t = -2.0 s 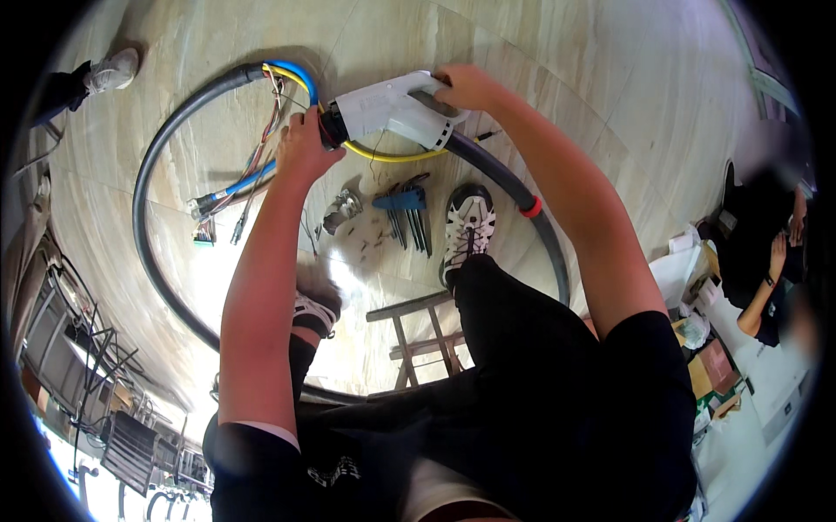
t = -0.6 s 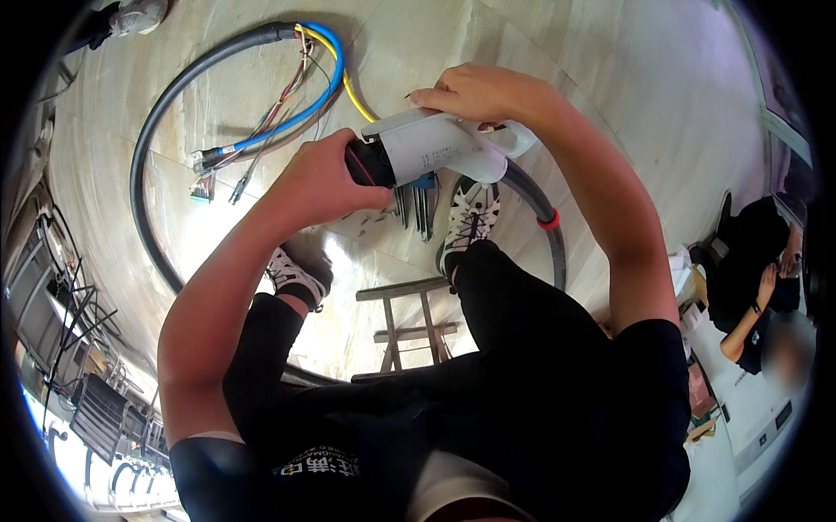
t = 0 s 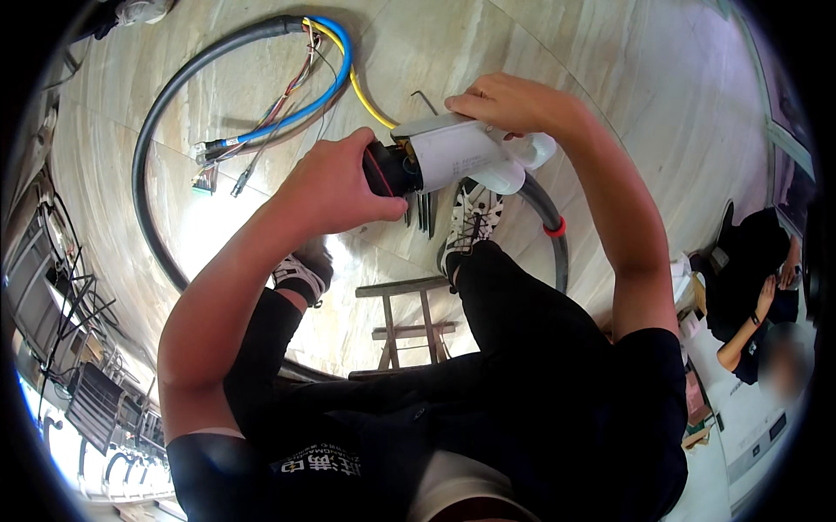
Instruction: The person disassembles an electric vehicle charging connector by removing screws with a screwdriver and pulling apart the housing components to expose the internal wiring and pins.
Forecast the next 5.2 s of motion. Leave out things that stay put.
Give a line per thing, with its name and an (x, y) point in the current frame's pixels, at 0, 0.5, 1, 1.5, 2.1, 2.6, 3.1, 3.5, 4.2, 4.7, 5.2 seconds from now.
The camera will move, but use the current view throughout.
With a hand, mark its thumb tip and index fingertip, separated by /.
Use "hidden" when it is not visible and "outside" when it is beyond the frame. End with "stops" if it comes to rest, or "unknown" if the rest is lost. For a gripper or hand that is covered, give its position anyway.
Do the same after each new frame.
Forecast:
white EV charging connector with black plug and cable: (460, 153) (462, 168) (453, 165) (450, 174) (441, 180) (443, 181) (444, 190) (448, 178) (461, 218) (450, 211) (462, 186)
left hand: (397, 211)/(370, 164) (400, 220)/(374, 173) (418, 230)/(378, 179) (409, 226)/(377, 169) (400, 227)/(371, 181) (401, 234)/(370, 190) (397, 234)/(370, 186) (387, 233)/(368, 186) (389, 265)/(382, 222) (379, 248)/(378, 215) (394, 222)/(388, 187)
right hand: (450, 105)/(477, 125) (462, 119)/(474, 135) (450, 200)/(433, 136) (453, 194)/(420, 136) (447, 189)/(423, 141) (452, 192)/(428, 142) (448, 197)/(434, 154) (436, 137)/(481, 159) (487, 173)/(521, 195) (496, 183)/(513, 202) (497, 148)/(520, 171)

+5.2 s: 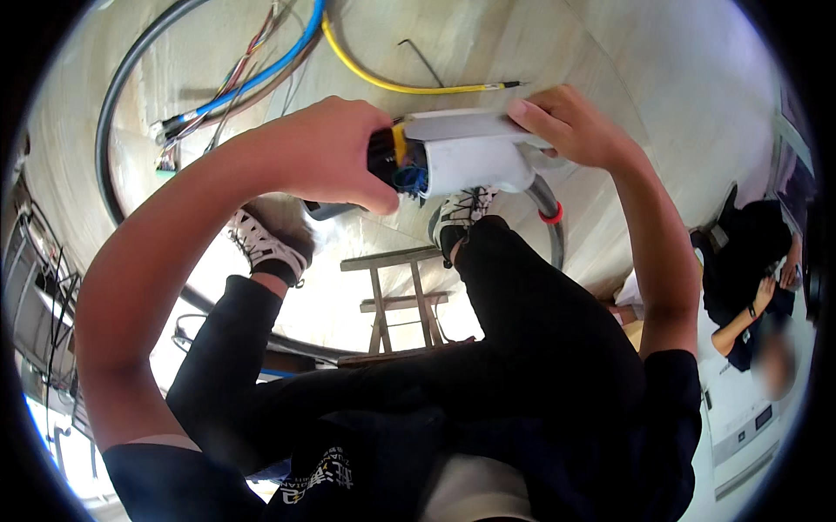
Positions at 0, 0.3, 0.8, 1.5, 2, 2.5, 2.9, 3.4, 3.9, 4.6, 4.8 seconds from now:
white EV charging connector with black plug and cable: (464, 157) (458, 126) (439, 121) (453, 137) (458, 143) (445, 150) (475, 157) (516, 148) (484, 132) (506, 148) (494, 158)
left hand: (377, 207)/(369, 159) (377, 186)/(366, 144) (378, 151)/(375, 102) (407, 194)/(423, 92) (434, 204)/(440, 105) (427, 201)/(425, 118) (509, 109)/(437, 135) (421, 225)/(410, 148) (405, 218)/(394, 152) (396, 211)/(405, 149) (394, 230)/(392, 162)
right hand: (510, 111)/(534, 139) (534, 119)/(527, 91) (518, 197)/(516, 183) (527, 211)/(524, 179) (528, 210)/(527, 182) (524, 204)/(523, 179) (545, 210)/(542, 188) (556, 204)/(554, 182) (586, 154)/(582, 114) (509, 75)/(516, 96) (499, 84)/(515, 115)

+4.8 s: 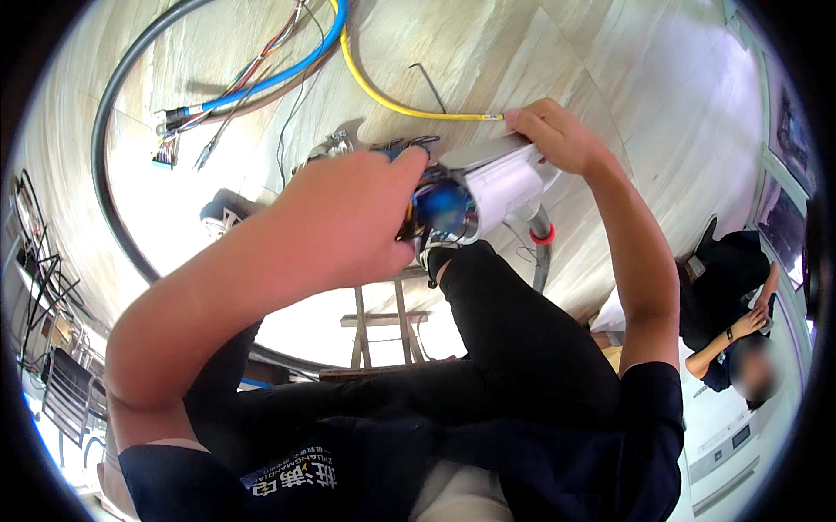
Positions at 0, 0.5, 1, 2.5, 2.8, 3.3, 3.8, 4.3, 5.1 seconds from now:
white EV charging connector with black plug and cable: (496, 185) (480, 195) (483, 197) (443, 176) (436, 176) (430, 183) (439, 180) (442, 174) (467, 176)
left hand: (401, 245)/(404, 180) (443, 253)/(398, 200) (442, 246)/(399, 202) (423, 216)/(388, 149) (407, 244)/(415, 136) (388, 236)/(404, 148) (424, 233)/(427, 162) (415, 218)/(431, 137) (480, 133)/(437, 124)
right hand: (506, 116)/(516, 146) (513, 202)/(536, 160) (502, 205)/(489, 159) (509, 235)/(511, 217) (508, 243)/(504, 223) (509, 241)/(508, 217) (518, 242)/(516, 215) (511, 237)/(513, 205) (535, 238)/(535, 221)

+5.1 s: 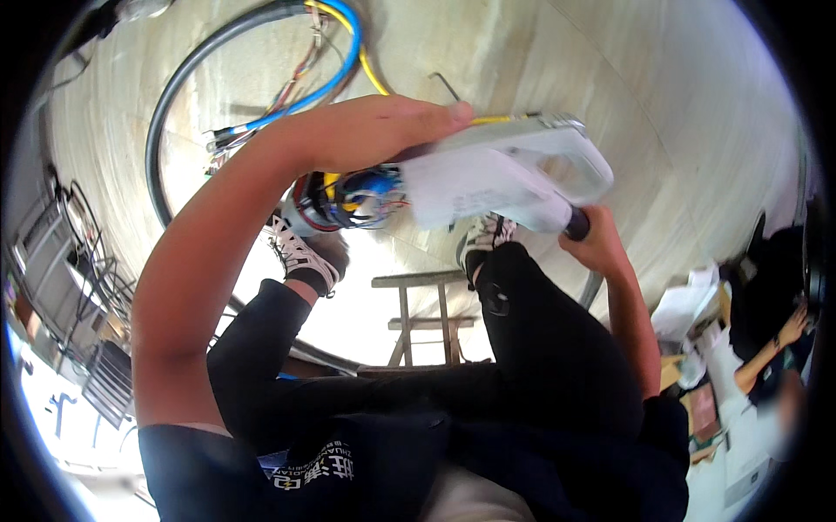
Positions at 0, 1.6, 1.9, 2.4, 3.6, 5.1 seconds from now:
white EV charging connector with black plug and cable: (483, 176) (491, 117) (586, 242) (492, 463) (491, 258) (481, 501)
left hand: (466, 130)/(443, 129) (392, 190)/(382, 141) (481, 343)/(435, 200) (448, 496)/(494, 430) (464, 270)/(443, 186) (475, 509)/outside
right hand: (566, 237)/(566, 220) (537, 175)/(552, 144) (604, 193)/(622, 171) (504, 475)/(526, 473) (525, 476)/(542, 465) (562, 453)/(462, 433)

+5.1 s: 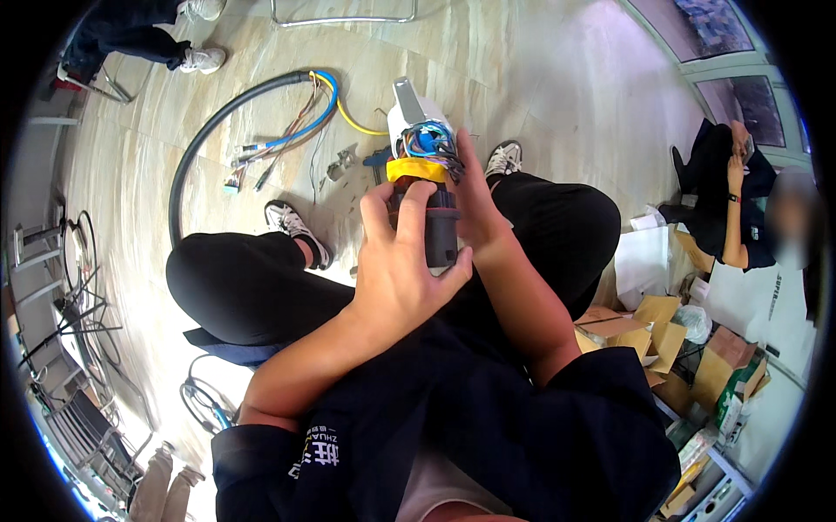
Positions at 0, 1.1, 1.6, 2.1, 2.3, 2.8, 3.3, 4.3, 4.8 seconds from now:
white EV charging connector with black plug and cable: (418, 130) (402, 138) (378, 144) (367, 155) (367, 155) (373, 158) (374, 168) (352, 146) (280, 130)
left hand: (457, 255)/(423, 185) (400, 224)/(398, 165) (365, 188)/(327, 159) (365, 200)/(351, 216) (364, 203)/(358, 220) (370, 200)/(359, 220) (375, 208)/(359, 221) (309, 198)/(295, 204) (226, 152)/(241, 141)
right hand: (465, 129)/(402, 142) (419, 130)/(377, 140) (383, 143)/(353, 148) (369, 162)/(343, 164) (371, 167)/(343, 168) (396, 120)/(379, 94) (376, 126)/(372, 109) (426, 192)/(423, 170) (405, 184)/(412, 169)

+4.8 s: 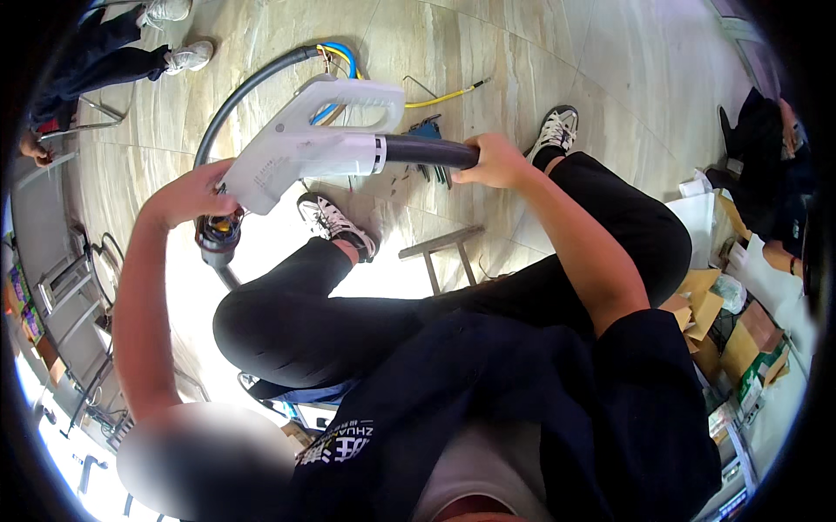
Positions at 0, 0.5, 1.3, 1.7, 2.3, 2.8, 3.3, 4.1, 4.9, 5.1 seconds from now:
white EV charging connector with black plug and cable: (298, 147) (330, 122) (374, 166) (378, 176) (366, 159) (349, 142) (352, 139) (325, 110) (400, 89) (384, 81)
left hand: (239, 212)/(253, 172) (291, 167)/(282, 116) (360, 151)/(357, 131) (365, 163)/(375, 136) (408, 151)/(414, 131) (439, 133)/(442, 129) (466, 133)/(468, 127) (212, 161)/(275, 125) (270, 131)/(281, 104) (273, 125)/(278, 105)
right hand: (457, 181)/(461, 157) (481, 191)/(481, 172) (486, 212)/(481, 193) (479, 228)/(470, 210) (479, 210)/(478, 188) (472, 196)/(471, 173) (468, 201)/(465, 177) (476, 184)/(474, 167) (486, 155)/(482, 139) (483, 148)/(479, 133)

